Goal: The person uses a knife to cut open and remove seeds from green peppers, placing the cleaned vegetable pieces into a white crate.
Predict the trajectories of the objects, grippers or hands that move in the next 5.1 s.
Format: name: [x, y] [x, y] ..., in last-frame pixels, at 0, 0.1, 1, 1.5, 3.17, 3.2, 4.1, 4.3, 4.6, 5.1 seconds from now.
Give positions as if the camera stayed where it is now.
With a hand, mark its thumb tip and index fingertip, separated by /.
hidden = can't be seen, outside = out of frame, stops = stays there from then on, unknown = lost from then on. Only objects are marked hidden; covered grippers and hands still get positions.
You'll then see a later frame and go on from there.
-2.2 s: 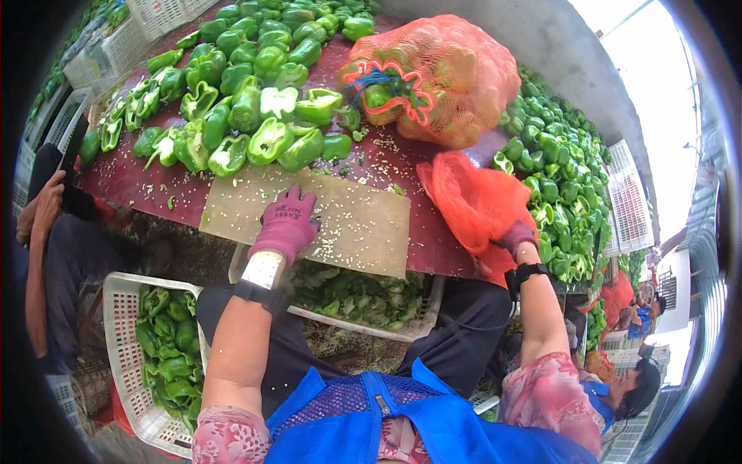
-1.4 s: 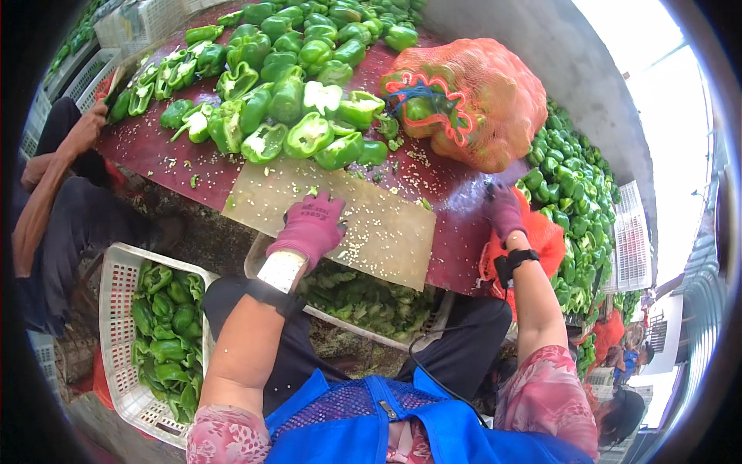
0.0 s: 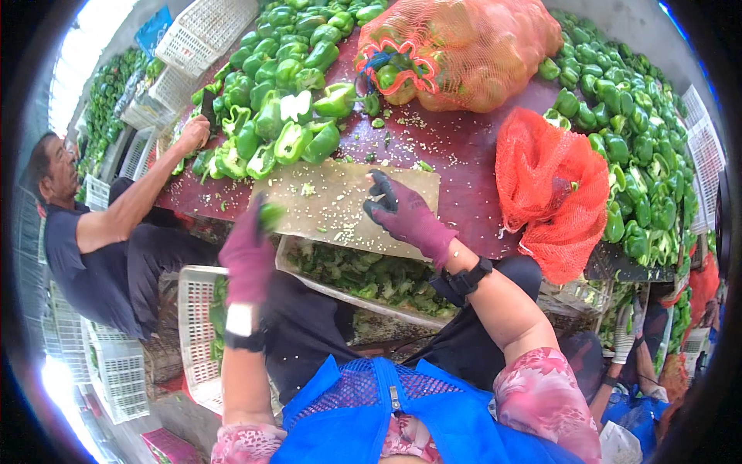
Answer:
green pepper piece: [270, 217] [219, 248] hidden hidden hidden hidden hidden hidden hidden hidden
green pepper half: [321, 142] [321, 142] [365, 180] [334, 215] [294, 200] [317, 210] hidden hidden hidden hidden
green pepper half: [291, 143] [291, 143] [291, 143] [291, 143] [291, 143] [291, 143] [291, 143] [291, 143] [291, 144] [354, 211]
left hand: [261, 228]/[259, 196] [214, 261]/[204, 233] [351, 204]/[361, 184] [310, 204]/[335, 197] [301, 237]/[292, 208] [320, 242]/[307, 202] [209, 290]/[187, 272] [266, 200]/[249, 172] [288, 168]/[278, 150] [337, 233]/[319, 179]
right hand: [368, 211]/[371, 176] [372, 199]/[383, 167] [380, 169]/[371, 173] [351, 230]/[354, 176] [365, 258]/[364, 248] [364, 252]/[363, 243] [359, 226]/[364, 201] [361, 219]/[367, 197] [360, 212]/[367, 188] [356, 212]/[360, 191]

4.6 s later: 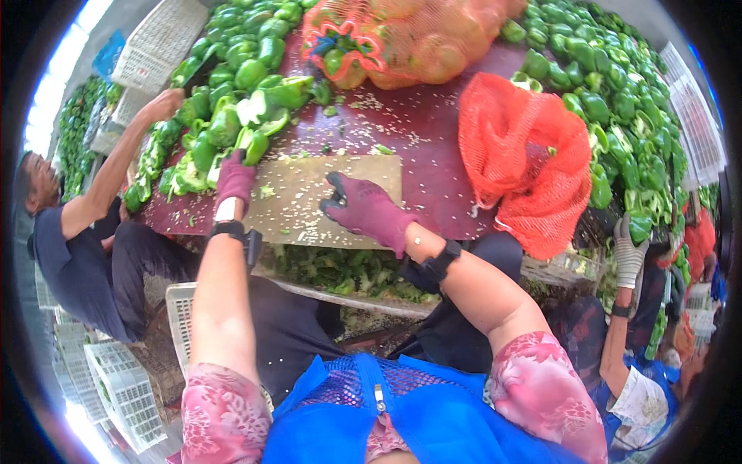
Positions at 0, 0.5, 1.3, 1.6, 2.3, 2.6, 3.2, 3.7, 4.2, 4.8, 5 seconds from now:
green pepper half: [253, 145] [312, 210] [310, 210] [309, 223] [292, 223] [238, 221] [314, 245] [327, 226] hidden hidden hidden
green pepper half: [224, 169] [224, 169] [224, 169] [224, 169] [224, 169] [224, 169] [224, 169] [224, 169] [224, 169] [246, 173] [303, 226]
left hand: [253, 169]/[242, 153] [297, 234]/[271, 181] [307, 214]/[295, 201] [293, 215]/[300, 205] [269, 212]/[285, 199] [219, 215]/[230, 207] [289, 236]/[299, 228] [316, 247]/[322, 210] [196, 268]/[180, 255] [241, 191]/[236, 178] [285, 231]/[290, 207]
right hand: [323, 207]/[330, 180] [318, 207]/[323, 184] [314, 214]/[332, 191] [313, 219]/[327, 199] [317, 214]/[312, 214] [323, 250]/[328, 225] [327, 204]/[313, 188] [341, 227]/[322, 187] [332, 215]/[332, 173] [330, 207]/[333, 175] [323, 219]/[318, 181]

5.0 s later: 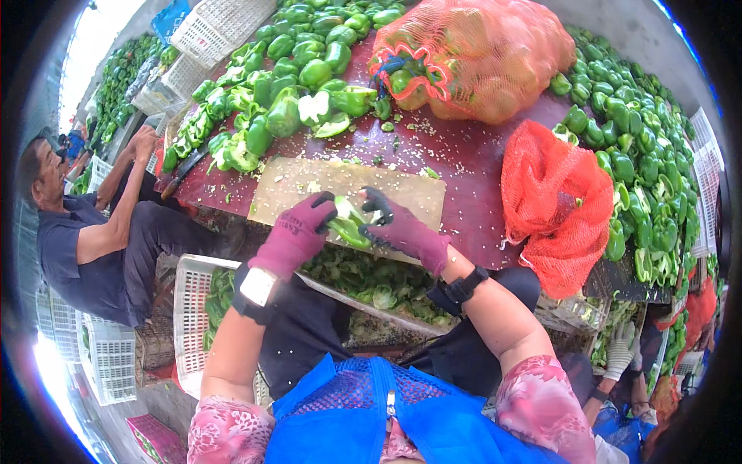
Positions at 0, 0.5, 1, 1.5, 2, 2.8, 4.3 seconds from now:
green pepper half: [347, 225] [352, 225] [338, 234] [295, 220] hidden hidden hidden
large green pepper: [283, 115] [283, 115] [283, 115] [283, 115] [283, 115] [283, 106] [333, 221]
left hand: [322, 228]/[332, 206] [354, 235]/[348, 212] [324, 244]/[324, 219] [294, 232]/[290, 208] [212, 274]/[194, 250] [294, 128]/[281, 123] [318, 224]/[328, 216]
right hand: [361, 224]/[362, 187] [352, 239]/[365, 207] [359, 224]/[363, 223] [354, 240]/[361, 229] [362, 216]/[373, 195] [370, 216]/[381, 193] [380, 179]/[372, 200]

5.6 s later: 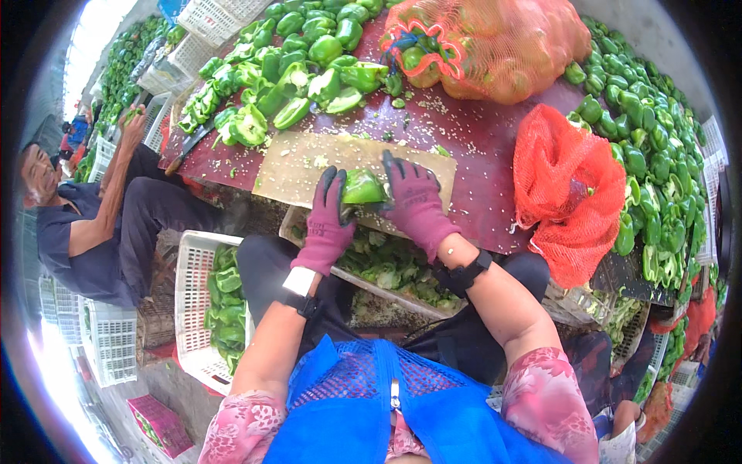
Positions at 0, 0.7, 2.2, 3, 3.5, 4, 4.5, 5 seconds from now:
large green pepper: [362, 189] [355, 192] [407, 275] [320, 181] stops
left hand: [350, 217]/[339, 175] [353, 222]/[326, 178] [402, 266]/[403, 256] [246, 179]/[242, 161] [253, 135]/[256, 126] [222, 158]/[219, 148] [199, 172]/[182, 158] [193, 171]/[183, 158]
right hand: [379, 210]/[385, 157] [382, 209]/[395, 187] [417, 145]/[433, 126] [394, 171]/[405, 163] [386, 197]/[398, 176] [384, 196]/[393, 176] [409, 200]/[414, 178] [409, 199]/[412, 177]

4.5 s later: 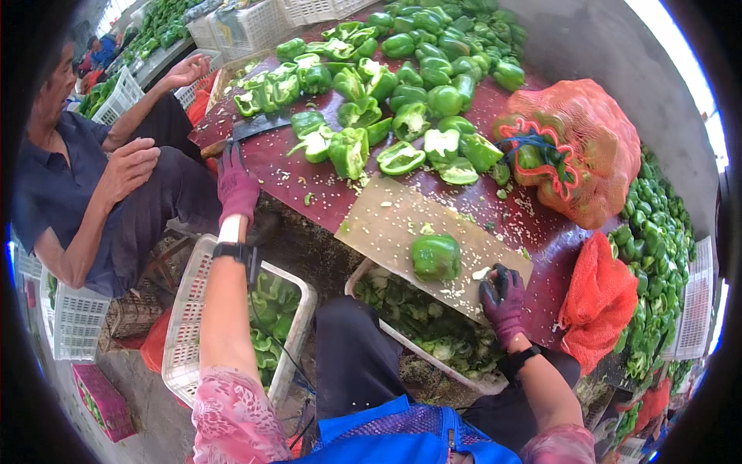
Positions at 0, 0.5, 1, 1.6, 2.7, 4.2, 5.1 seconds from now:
wooden-handled knife: [249, 129] [251, 133] [262, 150] [480, 273] [466, 257] [339, 183] [339, 183]
large green pepper: [435, 258] [435, 258] [435, 258] [435, 258] [438, 249] [437, 257] [451, 327]
green pepper piece: hidden hidden hidden hidden [482, 251] [472, 264] hidden
left hand: [253, 167]/[237, 141] [237, 159]/[229, 138] [265, 167]/[265, 161] [424, 312]/[424, 274] [422, 254]/[427, 225] [422, 276]/[448, 223] [443, 359]/[464, 306]
right hand: [488, 286]/[499, 268] [489, 286]/[500, 268] [488, 274]/[500, 258] [475, 312]/[487, 296] [461, 278]/[469, 273] [465, 277]/[474, 250] [446, 317]/[430, 318]

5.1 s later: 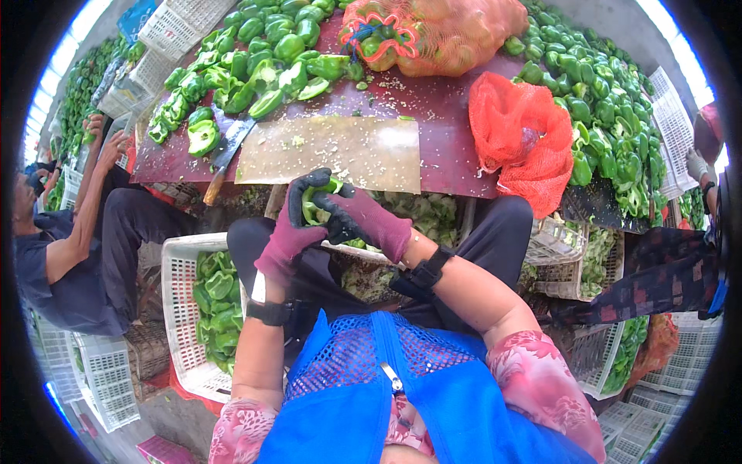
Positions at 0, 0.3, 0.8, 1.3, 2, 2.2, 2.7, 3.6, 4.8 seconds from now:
narrow green pepper half: [265, 103] [265, 103] [265, 103] [265, 103] [287, 104] [338, 139] [329, 174] [208, 216] hidden
green pepper half: [203, 138] [203, 138] [203, 138] [203, 138] [203, 138] [203, 138] [203, 138] [203, 138] [332, 134]
left hand: [329, 233]/[323, 178] [307, 212]/[302, 175] [332, 209]/[350, 173] [204, 248]/[186, 226] [273, 125]/[278, 108] [318, 161]/[334, 143] [337, 194]/[321, 160] [199, 234]/[194, 202] [323, 128]/[324, 123]
right hand: [317, 196]/[312, 207] [328, 203]/[324, 200] [346, 225]/[348, 210] [357, 158]/[359, 144] [359, 140]/[361, 136] [348, 150]/[355, 140] [349, 180]/[346, 149] [356, 164]/[356, 149] [350, 150]/[342, 145]

